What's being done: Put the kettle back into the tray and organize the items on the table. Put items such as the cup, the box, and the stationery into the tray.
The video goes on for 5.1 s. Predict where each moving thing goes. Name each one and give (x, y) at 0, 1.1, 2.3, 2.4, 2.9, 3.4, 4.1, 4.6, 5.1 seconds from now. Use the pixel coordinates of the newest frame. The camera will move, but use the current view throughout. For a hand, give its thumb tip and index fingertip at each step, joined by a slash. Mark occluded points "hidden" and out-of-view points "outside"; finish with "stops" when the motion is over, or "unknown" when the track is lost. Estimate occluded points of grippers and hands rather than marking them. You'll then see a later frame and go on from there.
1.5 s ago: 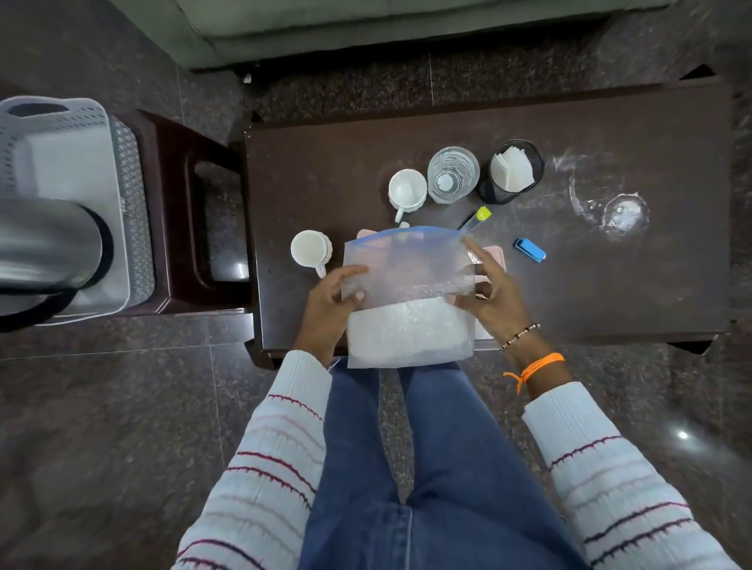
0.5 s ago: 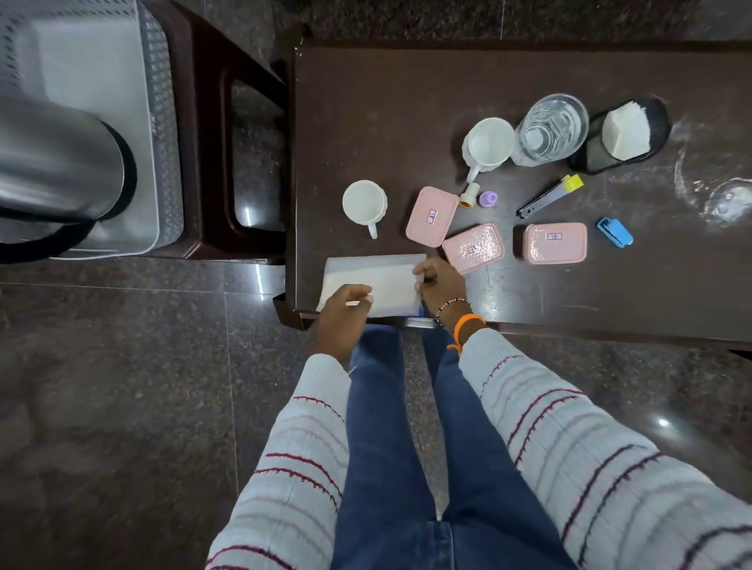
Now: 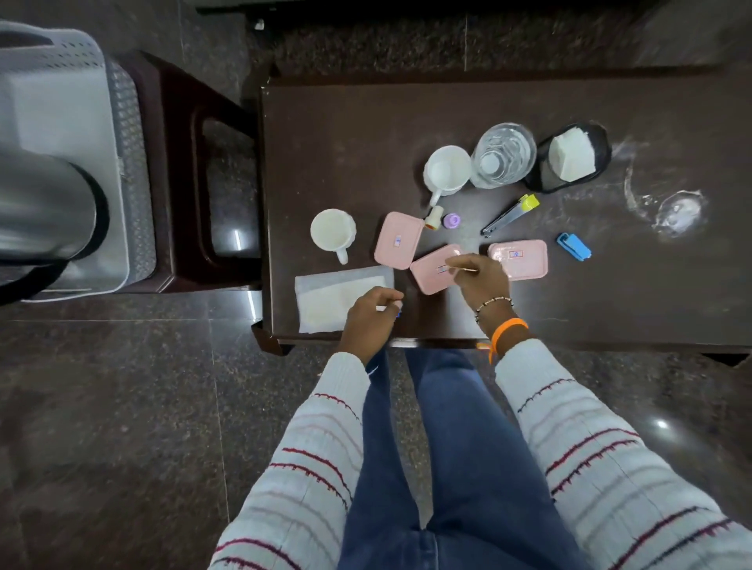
white cup: (333, 230) (333, 230) (333, 230) (333, 230) (333, 230) (337, 227) (156, 232) (79, 242) (102, 241)
white cup: (448, 170) (448, 170) (448, 170) (448, 170) (448, 170) (447, 168) (237, 174) (36, 174) (90, 175)
left hand: (396, 300)/(402, 297) (503, 186)/(487, 158) (476, 221)/(478, 214) (464, 230)/(471, 225) (388, 264)/(386, 258) (352, 249)/(357, 248) (170, 269)/(175, 270) (86, 271)/(94, 273) (99, 270)/(107, 271)
right hand: (460, 272)/(450, 263) (583, 180)/(589, 164) (550, 207)/(561, 195) (535, 217)/(541, 207) (446, 239)/(434, 225) (427, 199)/(424, 197) (257, 206)/(240, 225) (77, 201)/(50, 211) (108, 200)/(124, 206)

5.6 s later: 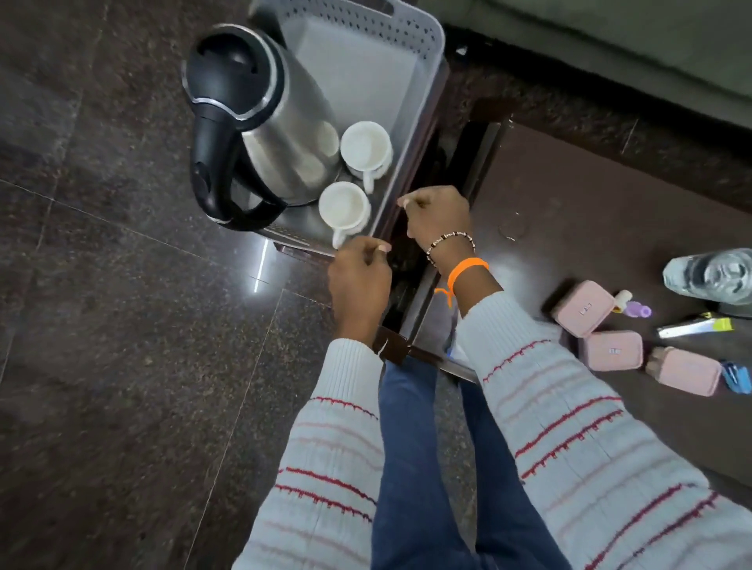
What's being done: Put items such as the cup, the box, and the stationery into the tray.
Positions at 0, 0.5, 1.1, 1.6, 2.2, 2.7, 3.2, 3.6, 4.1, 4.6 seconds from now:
small box with pink lid: (583, 308) (583, 308) (591, 310) (602, 319) (455, 206) (402, 77) (389, 88) hidden hidden hidden
small box with pink lid: (612, 350) (612, 350) (598, 347) (612, 346) (526, 249) (469, 165) (424, 90) (395, 81) stops
left hand: (378, 246)/(386, 244) (548, 335)/(554, 335) (578, 329)/(580, 315) (585, 326)/(587, 327) (416, 250)/(447, 220) (362, 96)/(387, 80) (366, 68)/(379, 84) (366, 92)/(388, 81) (442, 160)/(460, 151) (634, 323)/(651, 329)
right hand: (412, 203)/(398, 207) (592, 339)/(574, 333) (615, 365)/(608, 359) (636, 356)/(637, 356) (550, 249)/(555, 242) (490, 166)/(489, 157) (443, 90)/(448, 79) (430, 86)/(420, 82) (484, 172)/(476, 153) (663, 351)/(651, 334)

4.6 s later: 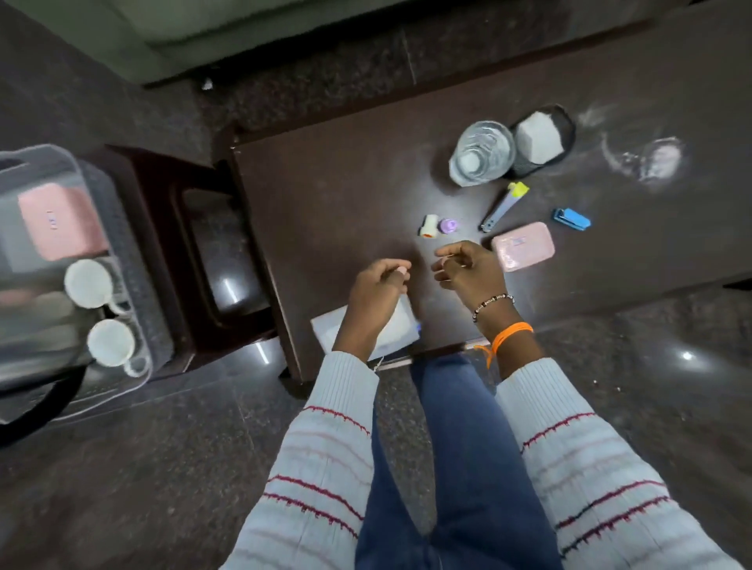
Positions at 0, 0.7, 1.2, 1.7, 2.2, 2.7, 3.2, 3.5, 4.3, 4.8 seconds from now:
small box with pink lid: (523, 247) (522, 247) (509, 264) (292, 264) (50, 229) (61, 206) (62, 177) (62, 177) outside outside
blue stapler: (572, 219) (565, 220) (543, 245) (379, 291) (254, 301) (192, 281) outside (42, 243) (55, 253) (55, 253)
left hand: (399, 269)/(413, 265) (495, 242)/(493, 232) (477, 259)/(479, 258) (270, 299)/(261, 292) (31, 280)/(18, 271) (20, 262)/(28, 245) (71, 314)/(77, 292) (72, 316)/(81, 297) (81, 324)/(90, 305) (88, 335)/(96, 318)
right hand: (450, 267)/(436, 258) (586, 234)/(582, 215) (555, 253)/(550, 247) (368, 307)/(373, 302) (223, 324)/(227, 319) (151, 301)/(147, 287) outside (5, 244)/(2, 251) outside outside

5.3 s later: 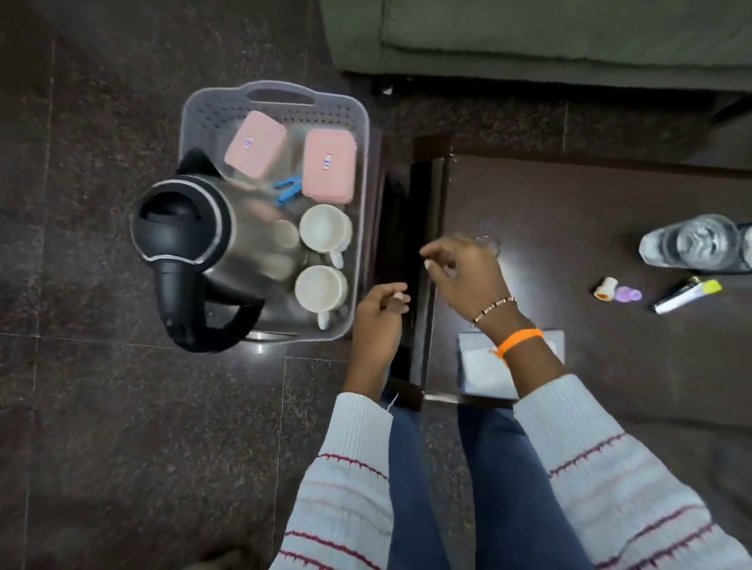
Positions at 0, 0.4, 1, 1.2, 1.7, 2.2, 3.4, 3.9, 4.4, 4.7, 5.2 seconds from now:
nail clipper with yellow tip: (687, 295) (687, 295) (687, 295) (687, 295) (689, 296) (676, 319) (315, 124) (292, 161) stops
small cream bottle: (605, 288) (605, 288) (605, 288) (605, 288) (606, 289) (586, 301) (317, 226) (318, 201) (302, 119) (295, 135) (295, 135)
left hand: (398, 295)/(411, 285) (526, 353)/(535, 347) (596, 359)/(591, 358) (610, 343)/(606, 347) (602, 316)/(619, 297) (589, 324)/(595, 307) (328, 244)/(329, 216) (327, 231)/(327, 195) (325, 232)/(335, 201) (330, 233)/(342, 206) (455, 287)/(468, 273)
right hand: (430, 260)/(421, 253) (566, 348)/(553, 341) (641, 364)/(627, 355) (655, 358)/(642, 346) (652, 320)/(657, 297) (660, 337)/(653, 326) (316, 113)/(318, 98) (312, 179)/(300, 180) (302, 106)/(301, 98) (326, 109)/(320, 99) (486, 262)/(475, 255)

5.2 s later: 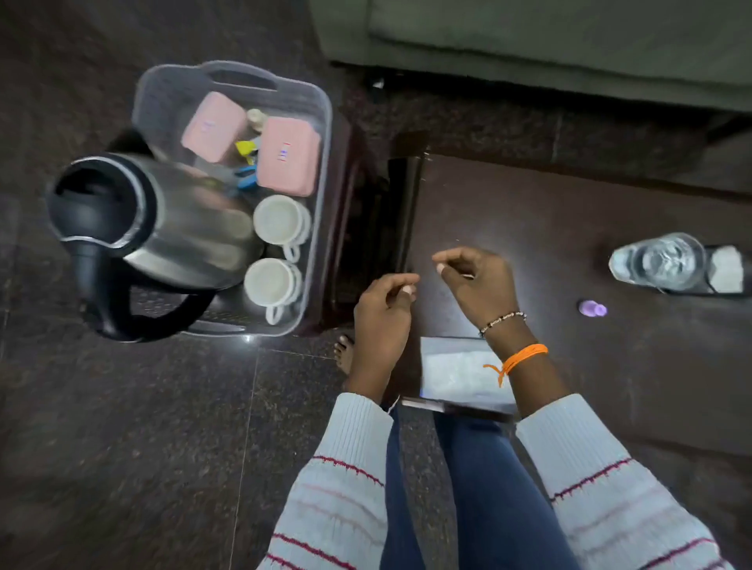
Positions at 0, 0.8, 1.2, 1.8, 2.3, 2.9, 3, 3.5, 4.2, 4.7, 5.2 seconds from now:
zip bag of white powder: (468, 375) (468, 375) (468, 375) (468, 375) (468, 375) (468, 375) (468, 375) (478, 378) (459, 329) (409, 311) (359, 251)
small purple bottle: (592, 308) (588, 305) (520, 307) (299, 210) (258, 197) stops
left hand: (405, 290)/(420, 277) (556, 371)/(563, 367) (504, 329)/(522, 319) (272, 283)/(272, 268) (264, 265)/(272, 251) (410, 344)/(423, 334) (440, 362)/(453, 355) (455, 410)/(465, 400) (419, 334)/(419, 322) (369, 308)/(369, 295) (286, 261)/(289, 241)
right hand: (440, 266)/(430, 258) (592, 332)/(585, 314) (539, 305)/(533, 307) (302, 223)/(287, 207) (252, 179)/(240, 166) (467, 338)/(453, 336) (494, 367)/(480, 365) (511, 373)/(497, 362) (507, 328)/(515, 299) (458, 305)/(466, 287) (413, 276)/(421, 252)

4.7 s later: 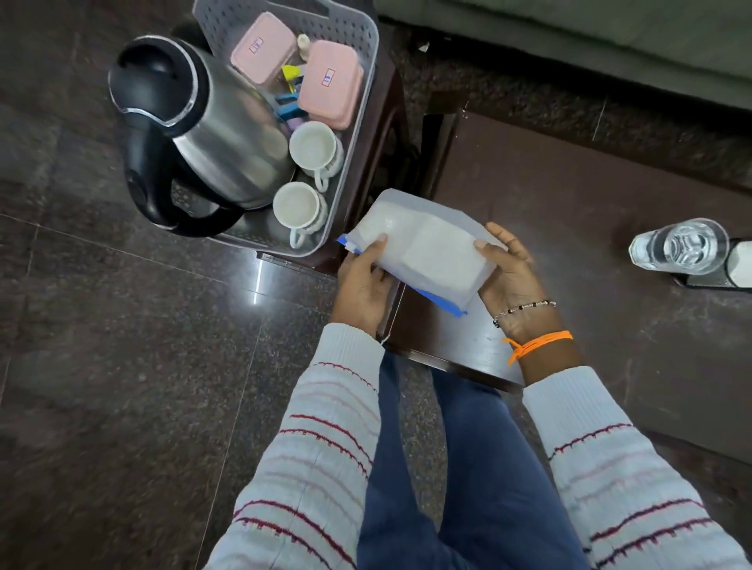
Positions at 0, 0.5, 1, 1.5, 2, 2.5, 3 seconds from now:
zip bag of white powder: (423, 249) (386, 183) (293, 34) (267, 47) (267, 47) (267, 47) hidden
left hand: (386, 236)/(387, 228) (315, 174)/(320, 158) (306, 173)/(320, 164) (304, 174)/(312, 163) (406, 214)/(421, 207) (620, 299)/(630, 295) (698, 270)/(661, 236)
right hand: (472, 244)/(483, 226) (433, 212)/(443, 192) (344, 50)/(360, 28) (341, 88)/(331, 80) (460, 220)/(452, 210) (695, 318)/(685, 306) outside

